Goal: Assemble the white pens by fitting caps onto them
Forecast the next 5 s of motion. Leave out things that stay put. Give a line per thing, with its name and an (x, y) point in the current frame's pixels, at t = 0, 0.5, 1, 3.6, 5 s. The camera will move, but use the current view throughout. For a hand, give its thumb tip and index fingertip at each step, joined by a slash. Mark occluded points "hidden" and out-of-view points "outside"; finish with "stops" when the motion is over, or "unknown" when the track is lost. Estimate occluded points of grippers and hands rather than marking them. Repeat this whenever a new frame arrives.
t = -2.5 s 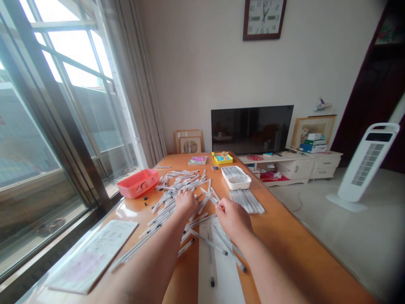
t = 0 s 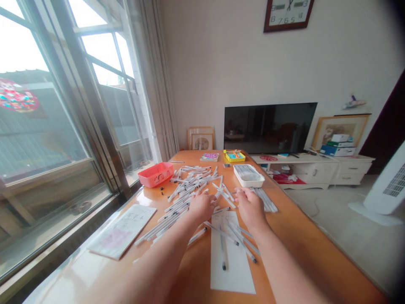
white pen: hidden hidden hidden (150, 216) (189, 199)
thin pen refill: (238, 193) (238, 192) hidden (232, 196) (223, 195)
left hand: (214, 204)/(216, 201) (209, 205)/(211, 203) (202, 211)/(204, 210) (150, 226)/(155, 224) (187, 194)/(183, 194)

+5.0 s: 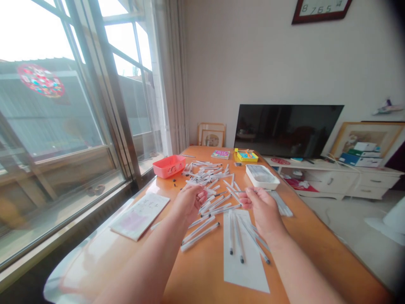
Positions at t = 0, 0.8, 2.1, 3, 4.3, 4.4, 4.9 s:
white pen: (206, 193) (217, 197) (244, 191) (236, 190) (224, 195) (220, 196) (217, 199)
thin pen refill: (240, 193) (232, 195) hidden hidden hidden hidden hidden
left hand: (205, 187)/(201, 186) (209, 196)/(207, 195) (206, 189)/(205, 189) (182, 185)/(182, 182) (209, 186)/(208, 183) (209, 190)/(209, 187) (213, 193)/(213, 192)
right hand: (248, 188)/(247, 190) (240, 190)/(236, 193) (242, 192)/(238, 194) (239, 196)/(234, 189) (229, 202)/(226, 206) (226, 204)/(226, 212) (224, 207)/(223, 213)

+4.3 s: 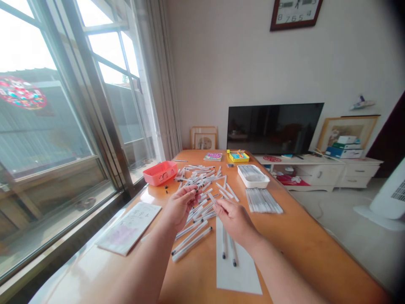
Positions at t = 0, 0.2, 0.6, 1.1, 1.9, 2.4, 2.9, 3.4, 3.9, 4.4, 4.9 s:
white pen: (213, 199) (209, 200) (206, 204) (207, 204) (207, 208) stops
left hand: (197, 191)/(196, 188) (197, 195)/(198, 192) (201, 199)/(202, 197) (203, 200)/(203, 198) (202, 199)/(203, 201) (202, 201)/(201, 195) (203, 199)/(202, 205) (203, 200)/(203, 203) stops
right hand: (217, 206)/(215, 210) (215, 208)/(215, 217) (213, 211)/(214, 218) (213, 211)/(214, 219) (212, 212)/(212, 214) (211, 211)/(213, 222) stops

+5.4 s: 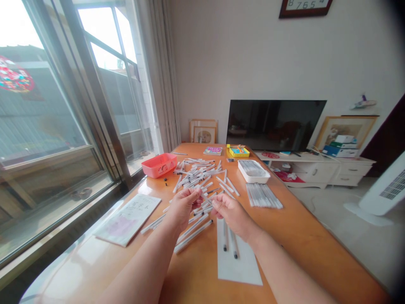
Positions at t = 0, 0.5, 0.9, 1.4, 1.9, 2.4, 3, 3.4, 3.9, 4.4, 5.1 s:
white pen: (208, 200) (212, 210) (212, 209) (210, 215) (226, 201) (226, 201) (227, 200) (230, 199) (233, 197) stops
left hand: (202, 190)/(201, 196) (201, 191)/(204, 193) (204, 193)/(206, 197) (205, 194)/(209, 198) (173, 177)/(176, 180) (160, 178)/(160, 180) (183, 187)/(183, 187) unknown
right hand: (213, 202)/(212, 206) (212, 208)/(212, 217) (209, 207)/(209, 213) (208, 207)/(207, 218) (225, 193)/(222, 196) (232, 191)/(233, 193) (235, 191)/(235, 192) (240, 188)/(241, 191) stops

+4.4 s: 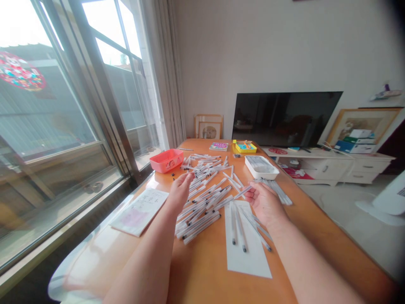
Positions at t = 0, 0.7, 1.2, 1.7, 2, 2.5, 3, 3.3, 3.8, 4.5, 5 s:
white pen: (243, 192) (243, 193) (241, 195) (242, 194) (241, 195) (240, 193) (236, 187) (235, 188) stops
left hand: (193, 175)/(196, 176) (175, 175)/(176, 178) (187, 203)/(185, 201) (170, 236)/(171, 235) (167, 234)/(166, 235) (195, 196)/(191, 195) (219, 198)/(216, 197) (220, 198)/(217, 196) (220, 198)/(218, 198) (216, 196)/(215, 197) (216, 196)/(215, 198)
right hand: (251, 182)/(252, 185) (249, 184)/(251, 187) (248, 184)/(250, 187) (249, 183)/(250, 186) (247, 184)/(248, 188) (244, 185)/(245, 189) (243, 183)/(243, 185) (243, 183)/(242, 186) (239, 185)/(238, 187) (236, 185)/(233, 188) (235, 185)/(233, 188)

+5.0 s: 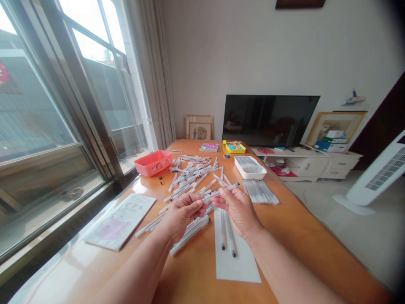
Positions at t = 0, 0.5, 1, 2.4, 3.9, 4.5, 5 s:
white pen: (221, 193) (221, 192) (226, 192) (259, 187) hidden hidden hidden
left hand: (203, 202)/(202, 202) (204, 202)/(203, 201) (212, 204)/(212, 203) (202, 196)/(203, 198) (151, 184)/(149, 185) (142, 187)/(137, 186) (180, 203)/(181, 201)
right hand: (223, 188)/(221, 191) (223, 188)/(221, 190) (228, 187)/(226, 190) (258, 193)/(260, 196) (227, 199)/(229, 204) (226, 202)/(227, 206) (226, 203)/(226, 205)

